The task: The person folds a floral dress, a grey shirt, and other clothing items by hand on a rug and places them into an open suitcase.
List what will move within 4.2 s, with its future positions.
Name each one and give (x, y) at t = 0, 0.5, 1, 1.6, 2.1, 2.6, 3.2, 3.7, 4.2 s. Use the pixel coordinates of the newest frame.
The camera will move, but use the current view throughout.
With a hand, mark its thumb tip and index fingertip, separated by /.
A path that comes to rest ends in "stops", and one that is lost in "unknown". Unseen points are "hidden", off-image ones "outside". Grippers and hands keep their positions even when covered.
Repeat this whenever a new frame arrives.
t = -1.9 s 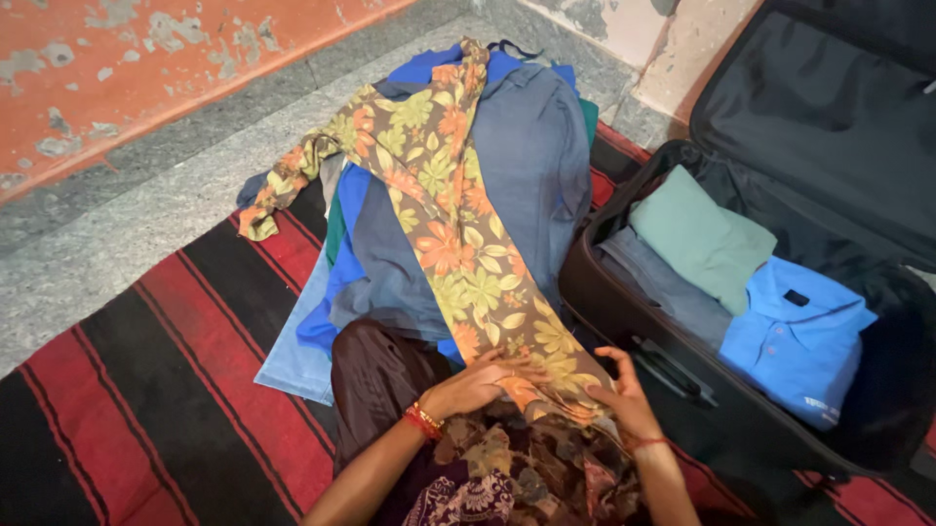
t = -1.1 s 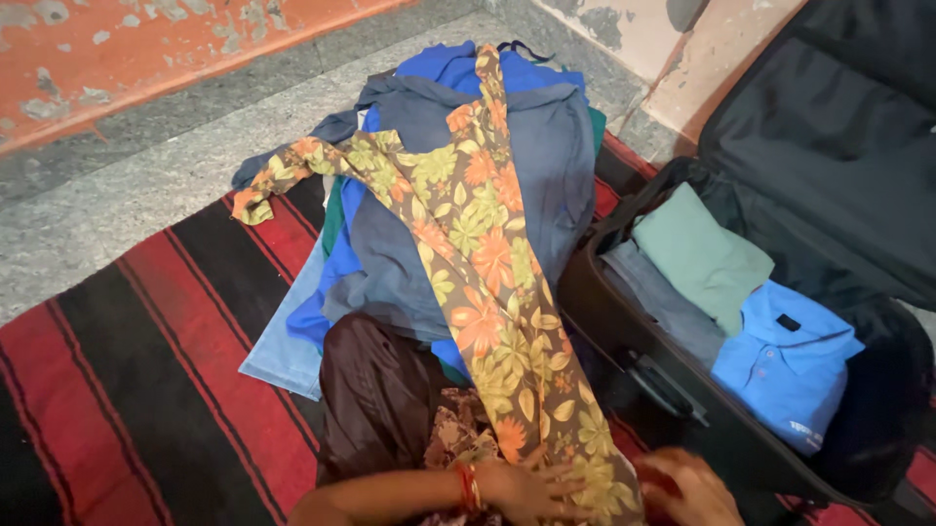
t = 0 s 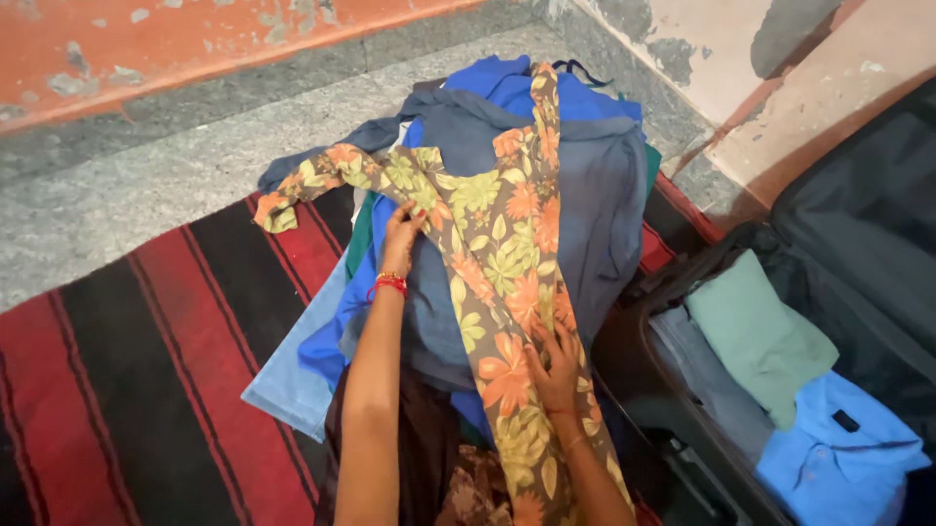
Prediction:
brown floral dress: (519, 321) (515, 315) (514, 320) (513, 325) (510, 327) (511, 325) (514, 318) (522, 344) (523, 347)
left hand: (424, 214)/(418, 199) (450, 165)/(436, 138) (480, 216)/(485, 188) (510, 325)/(501, 269) (513, 321)/(502, 282) (504, 293)/(512, 255) (493, 283)/(503, 252) (501, 314)/(519, 302) (508, 325)/(520, 304)
right hand: (529, 350)/(537, 327) (529, 343)/(535, 324) (533, 346)/(537, 328) (529, 319)/(535, 292) (494, 278)/(499, 242) (512, 308)/(515, 280) (504, 355)/(521, 318) (532, 470)/(534, 427) (540, 410)/(542, 395)

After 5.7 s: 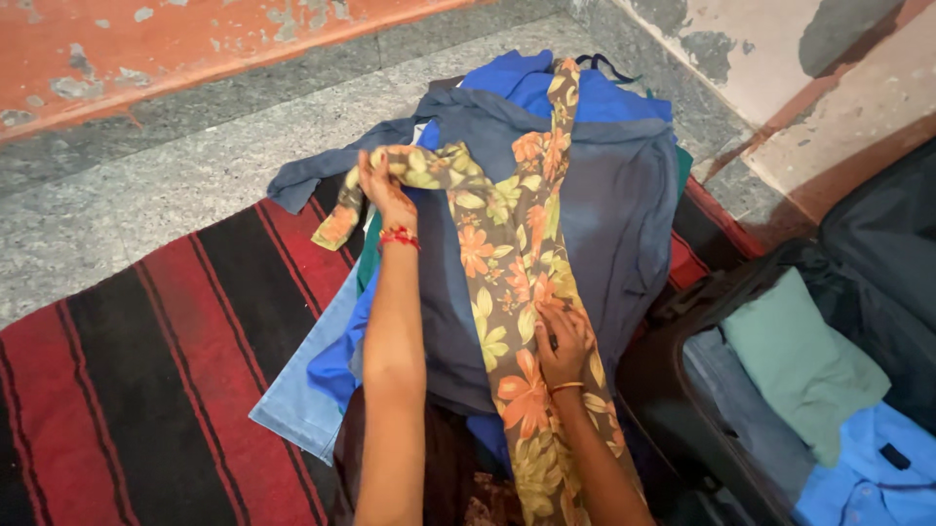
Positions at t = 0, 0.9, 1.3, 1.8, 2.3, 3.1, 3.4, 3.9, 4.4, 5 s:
brown floral dress: (526, 333) (527, 335) (539, 347) (526, 346) (526, 349) (533, 353) (531, 359) (532, 366) (534, 368) (536, 356)
left hand: (386, 157)/(364, 146) (542, 135)/(515, 77) (538, 336)/(547, 281) (466, 280)/(448, 267) (477, 288)/(469, 285) (519, 335)/(506, 318) (519, 363)/(506, 336) (505, 367)/(491, 362) (506, 362)/(498, 375) (528, 343)/(521, 311)
right hand: (537, 325)/(541, 308) (538, 326)/(540, 309) (539, 328)/(542, 312) (542, 331)/(546, 313) (535, 327)/(542, 309) (543, 305)/(544, 268) (541, 331)/(540, 294) (544, 383)/(540, 343) (580, 362)/(569, 340) (554, 338)/(558, 322)

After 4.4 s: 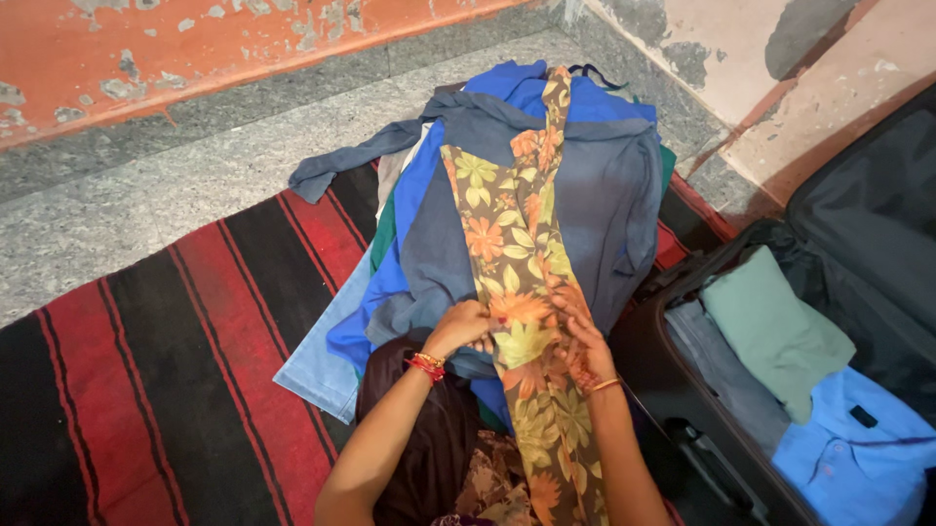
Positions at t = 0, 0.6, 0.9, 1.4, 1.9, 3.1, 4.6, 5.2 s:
brown floral dress: (529, 327) (532, 320) (532, 313) (531, 306) (517, 304) (513, 305) (523, 317) (521, 304)
left hand: (504, 321)/(497, 334) (524, 304)/(517, 276) (533, 320)/(527, 273) (532, 318)/(531, 275) (512, 266)/(514, 261) (563, 168)/(569, 131) (519, 265)/(518, 234) (515, 270)/(521, 226)
right hand: (570, 321)/(561, 304) (548, 307)/(551, 292) (533, 240)/(539, 219) (507, 222)/(514, 191) (523, 275)/(527, 251) (531, 271)/(533, 252) (543, 261)/(549, 247) (542, 158)/(560, 115)

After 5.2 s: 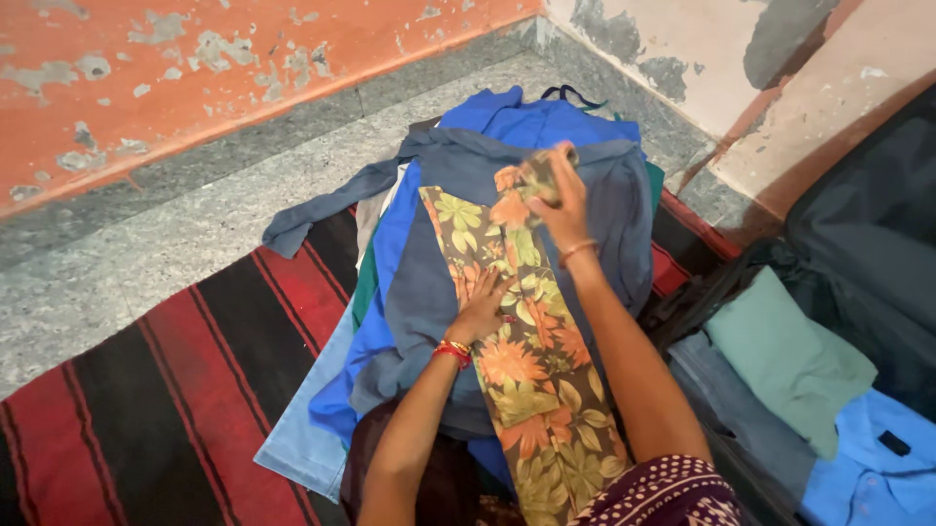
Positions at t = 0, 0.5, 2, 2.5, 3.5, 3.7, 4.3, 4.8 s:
left hand: (513, 321)/(516, 274) (467, 246)/(439, 210) (508, 195)/(518, 166) (480, 222)/(486, 219) (379, 238)/(376, 221) (387, 287)/(363, 273) (338, 225)/(327, 221) (475, 101)/(465, 87)
right hand: (532, 206)/(548, 161) (488, 258)/(478, 243) (547, 301)/(543, 289) (548, 304)/(542, 292) (545, 306)/(540, 298) stops

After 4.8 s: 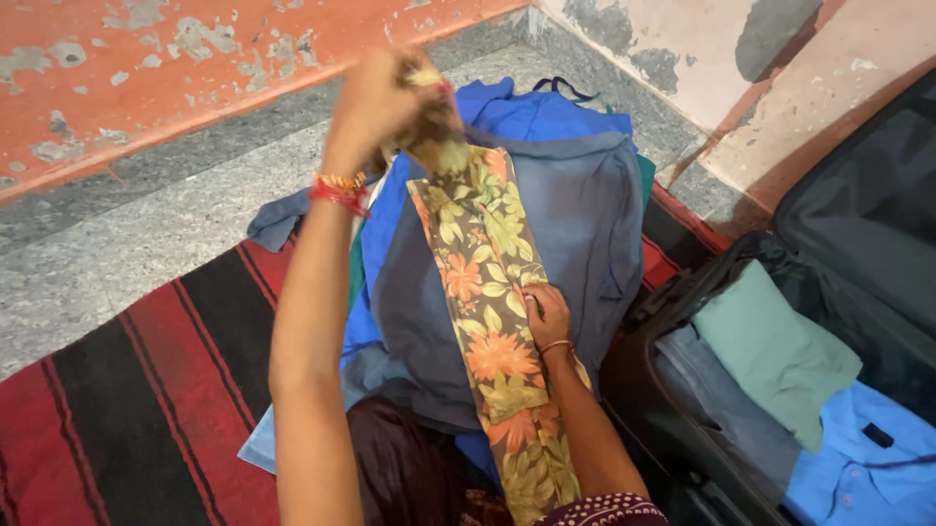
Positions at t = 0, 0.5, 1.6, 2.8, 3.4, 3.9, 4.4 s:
brown floral dress: (505, 354) (512, 366) (507, 347) (513, 347) (516, 354) (540, 385) (548, 390)
left hand: (444, 88)/(435, 74) (522, 337)/(532, 326) (498, 290)/(489, 251) (491, 283)/(475, 240) (495, 298)/(479, 253) (529, 384)/(550, 353) (549, 487)/(573, 430)
right hand: (528, 296)/(524, 290) (520, 307)/(526, 290) (507, 213)/(507, 184) (523, 258)/(523, 259) (543, 342)/(540, 327) (577, 401)/(587, 385) (600, 461)/(622, 429)

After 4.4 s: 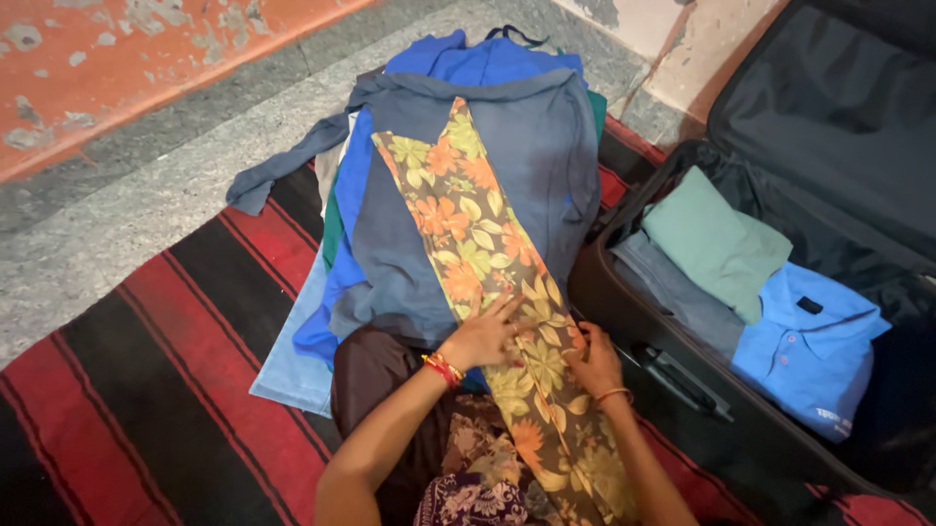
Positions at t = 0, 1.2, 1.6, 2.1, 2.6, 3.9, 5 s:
brown floral dress: (515, 297) (499, 298) (504, 298) (482, 256) (485, 256) (492, 244) (492, 242)
left hand: (522, 370)/(537, 322) (529, 352)/(540, 342) (533, 396)/(547, 379) (479, 285)/(492, 287) (435, 282)/(439, 279) (488, 264)/(472, 248) (465, 235)/(452, 205)
right hand: (566, 352)/(583, 323) (614, 389)/(601, 366) (612, 382)/(602, 354) (549, 295)/(547, 281) (547, 325)/(560, 298) (558, 325)/(569, 311) (570, 324)/(577, 313)

